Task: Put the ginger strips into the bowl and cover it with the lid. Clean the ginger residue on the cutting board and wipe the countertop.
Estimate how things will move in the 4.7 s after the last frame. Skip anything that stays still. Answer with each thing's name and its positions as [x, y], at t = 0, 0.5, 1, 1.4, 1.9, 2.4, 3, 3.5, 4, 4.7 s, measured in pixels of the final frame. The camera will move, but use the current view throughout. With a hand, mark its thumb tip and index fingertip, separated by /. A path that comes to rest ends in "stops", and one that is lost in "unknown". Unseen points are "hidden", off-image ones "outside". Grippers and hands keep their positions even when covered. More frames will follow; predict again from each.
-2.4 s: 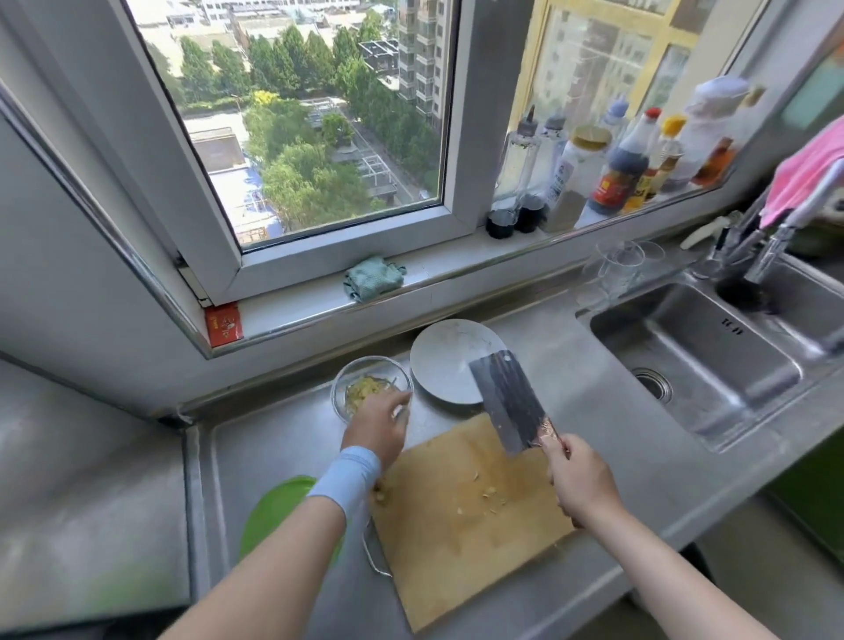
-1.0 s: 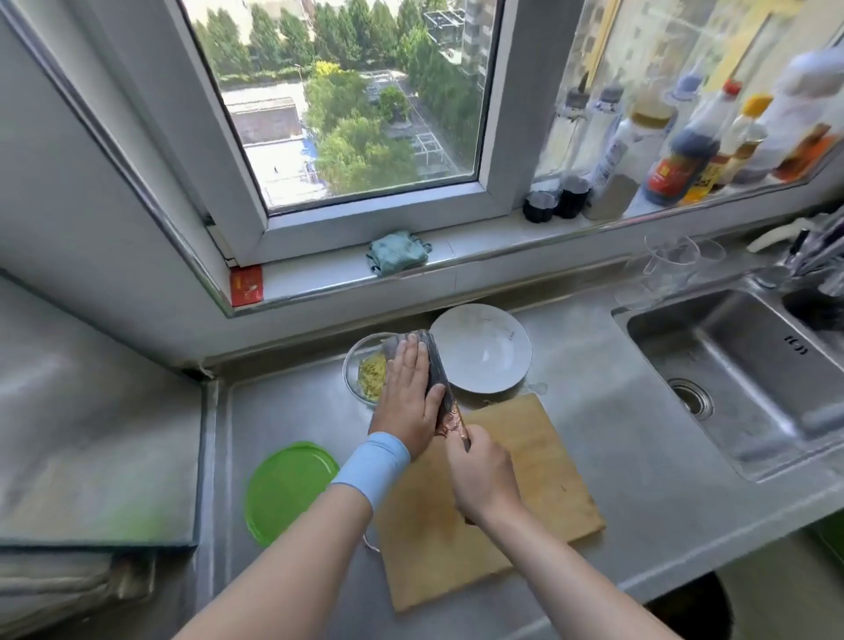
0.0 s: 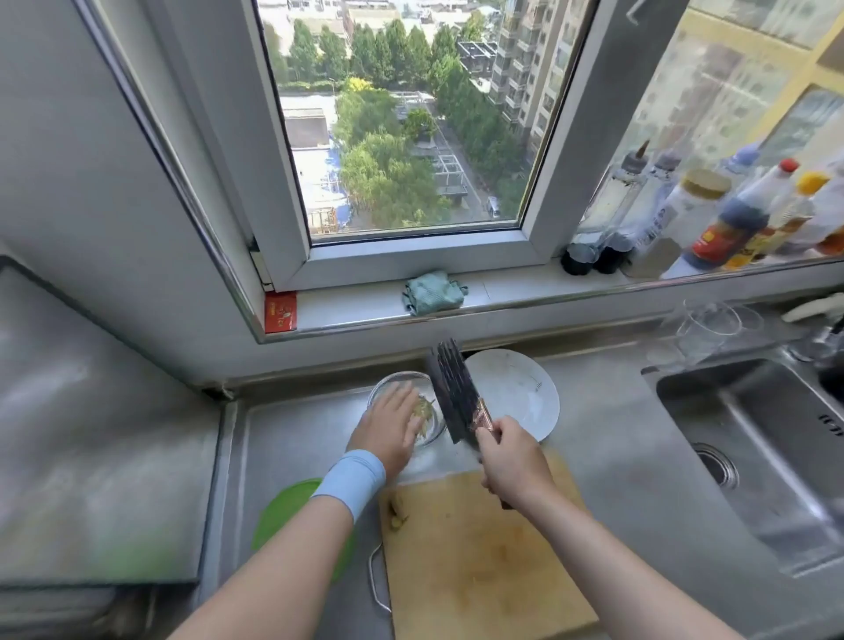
cleaver with dark handle: [464, 406] [517, 518] [493, 530] [496, 534] [496, 534] [496, 534] [496, 534] [496, 534] [496, 534] [545, 521]
round green lid: [290, 521] [290, 521] [290, 521] [310, 527] [309, 533] [387, 438] [409, 407] stops
left hand: [420, 413]/[417, 386] [456, 496]/[458, 484] [421, 535]/[420, 522] [280, 539]/[272, 511] [252, 526]/[253, 514] [332, 428]/[338, 413] [389, 396]/[387, 374] [391, 399]/[383, 381] [395, 431]/[389, 407] [475, 571]/[458, 512]
right hand: [483, 426]/[487, 444] [553, 553]/[558, 530] [509, 546]/[515, 524] [326, 585]/[330, 529] [327, 582]/[309, 511] [406, 426]/[399, 389] [429, 390]/[435, 371] [408, 399]/[424, 369] [480, 441]/[473, 438] [593, 575]/[573, 539]

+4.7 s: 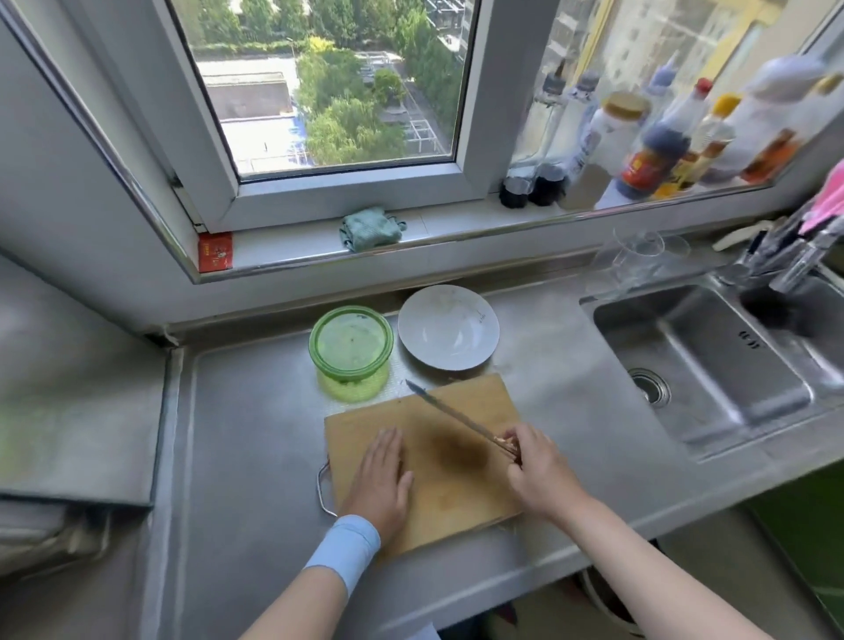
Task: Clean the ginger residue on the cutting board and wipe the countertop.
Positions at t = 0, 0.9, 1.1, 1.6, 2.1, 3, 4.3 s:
cleaver with dark handle: [475, 426] [456, 399] [422, 411] [405, 415] [409, 406] stops
ginger scraps: [344, 435] [344, 435] [344, 435] [344, 435] [389, 449] [476, 476] [554, 471]
left hand: [410, 472]/[400, 429] [405, 475]/[378, 449] [409, 500]/[401, 466] [422, 512]/[392, 470] [467, 489]/[461, 451] [399, 499]/[384, 462] [467, 502]/[436, 465]
right hand: [516, 468]/[501, 441] [500, 424]/[486, 404] [478, 425]/[457, 408] [475, 423]/[460, 401] [471, 495]/[472, 449] [409, 507]/[413, 467] [485, 499]/[483, 460]

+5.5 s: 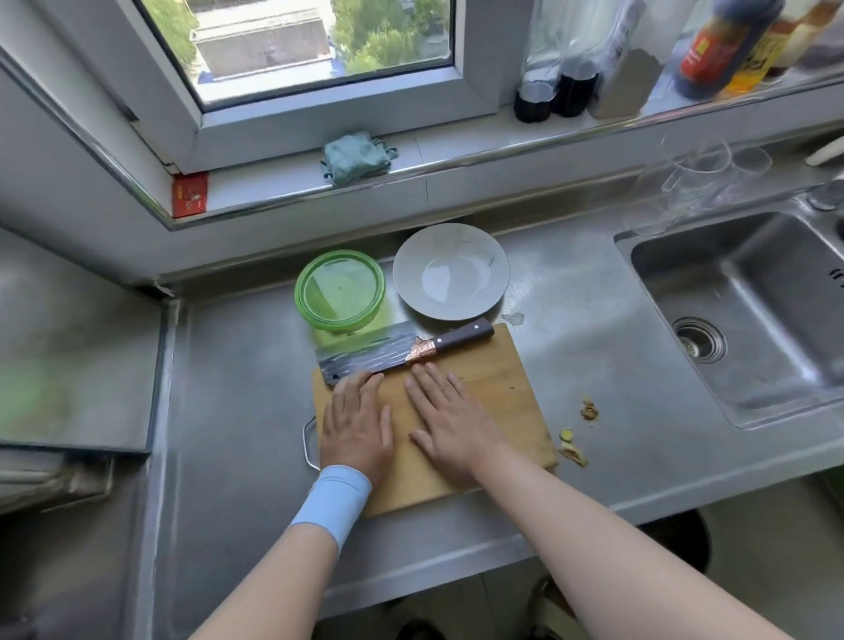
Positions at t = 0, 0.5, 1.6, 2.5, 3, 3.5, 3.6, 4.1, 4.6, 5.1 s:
cleaver with dark handle: [398, 352] [393, 357] [444, 385] [465, 342] [361, 416] [346, 425] stops
left hand: [386, 411]/[377, 385] [382, 396]/[382, 365] [364, 301]/[369, 313] [407, 406]/[415, 424] [313, 402]/[324, 423] [406, 372]/[410, 355] [431, 373]/[423, 344] [440, 350]/[421, 327] [468, 390]/[457, 356] [530, 451]/[500, 414]
right hand: [411, 430]/[413, 385] [457, 358]/[441, 343] [499, 425]/[487, 464] [526, 391]/[524, 412] [372, 493]/[387, 473] [453, 419]/[461, 364] [500, 410]/[514, 355] [506, 369]/[499, 331] [510, 393]/[530, 358] [574, 424]/[580, 371]

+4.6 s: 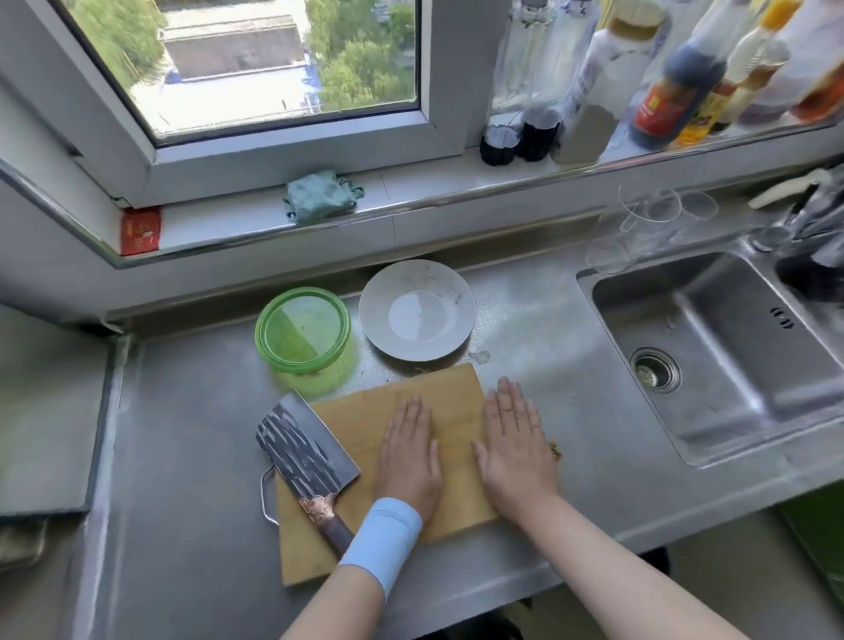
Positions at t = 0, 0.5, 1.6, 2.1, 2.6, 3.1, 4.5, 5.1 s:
ginger scraps: [555, 451] [532, 488] [568, 463] [591, 464] [613, 472] hidden hidden hidden
left hand: [434, 441]/[424, 402] [496, 500]/[467, 459] [557, 572]/[520, 539] [594, 491]/[542, 447] [623, 487]/[583, 437] [578, 441]/[553, 396] outside/[832, 553] [559, 416]/[541, 376]
right hand: [476, 440]/[496, 402] [539, 474]/[545, 417] [558, 545]/[528, 482] [600, 446]/[587, 403] [617, 472]/[592, 434] [568, 451]/[560, 409] [823, 575]/[816, 603] [573, 477]/[588, 430]

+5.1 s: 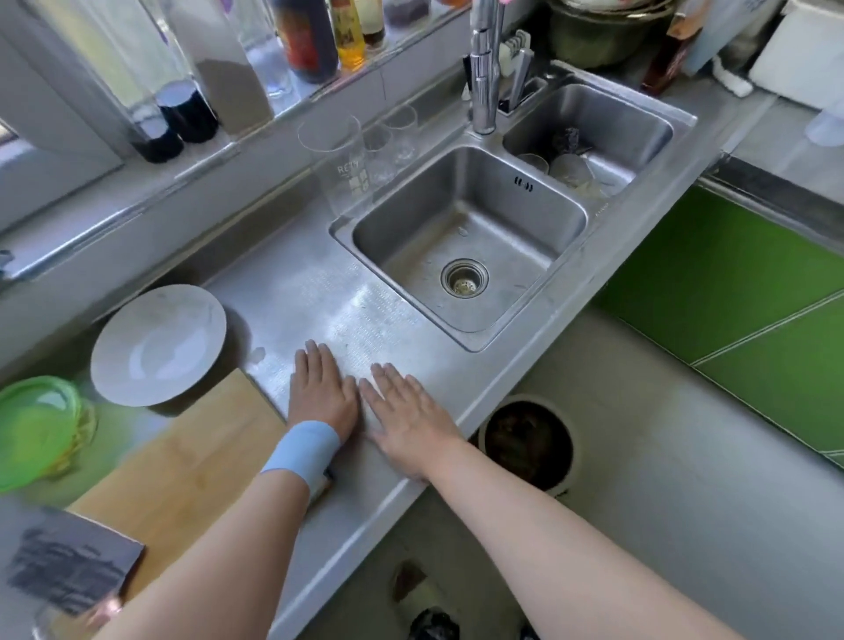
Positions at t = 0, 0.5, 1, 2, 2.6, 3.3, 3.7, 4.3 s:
cleaver with dark handle: [76, 574] [76, 574] [76, 574] [76, 574] [76, 574] [76, 574] [107, 572] outside
teal cleaning cloth: hidden hidden hidden outside outside [24, 474] outside outside
left hand: [343, 373]/[314, 345] [536, 432]/[545, 388] [574, 394]/[576, 379] outside outside outside outside outside
right hand: [371, 422]/[368, 372] [587, 425]/[558, 374] [603, 404]/[581, 398] outside outside outside outside/[101, 621] outside

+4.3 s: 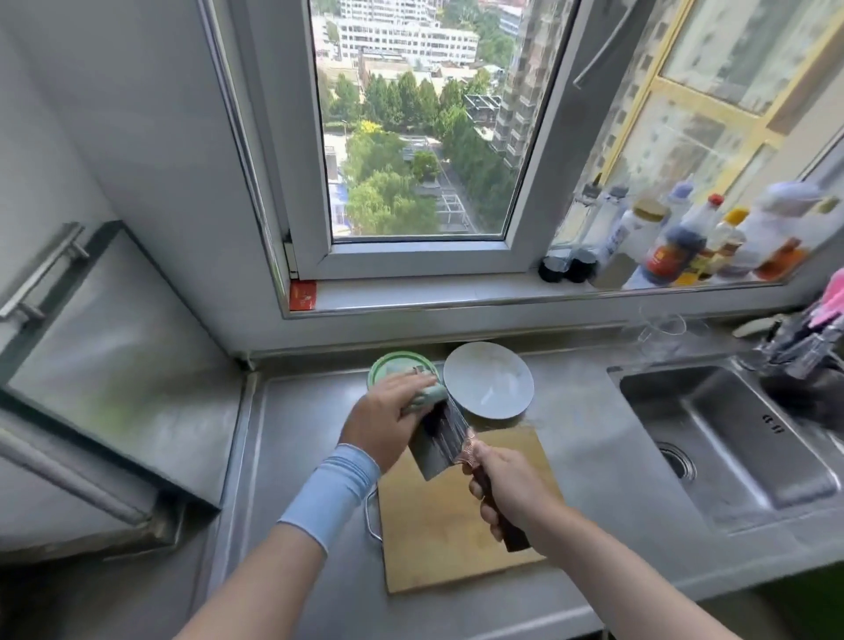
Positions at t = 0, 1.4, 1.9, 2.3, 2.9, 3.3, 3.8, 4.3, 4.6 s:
cleaver with dark handle: [451, 446] [495, 404] [508, 366] [455, 393] [436, 366] [405, 368] [401, 375] stops
teal cleaning cloth: [425, 393] [436, 376] [443, 445] [429, 362] [357, 435] [381, 471] [400, 449] [410, 497] [426, 512]
left hand: [425, 407]/[434, 377] [417, 351]/[457, 351] [408, 399]/[445, 417] [438, 396]/[450, 377] [347, 396]/[354, 416] [378, 429]/[380, 452] [396, 430]/[402, 430] [400, 464]/[401, 471] [402, 474]/[401, 477]
right hand: [477, 443]/[470, 472] [550, 420]/[544, 454] [543, 383]/[533, 412] [476, 395]/[464, 424] [467, 381]/[469, 396] [440, 374]/[436, 364] [414, 392]/[404, 379] [407, 483]/[422, 475] [429, 479]/[436, 459]

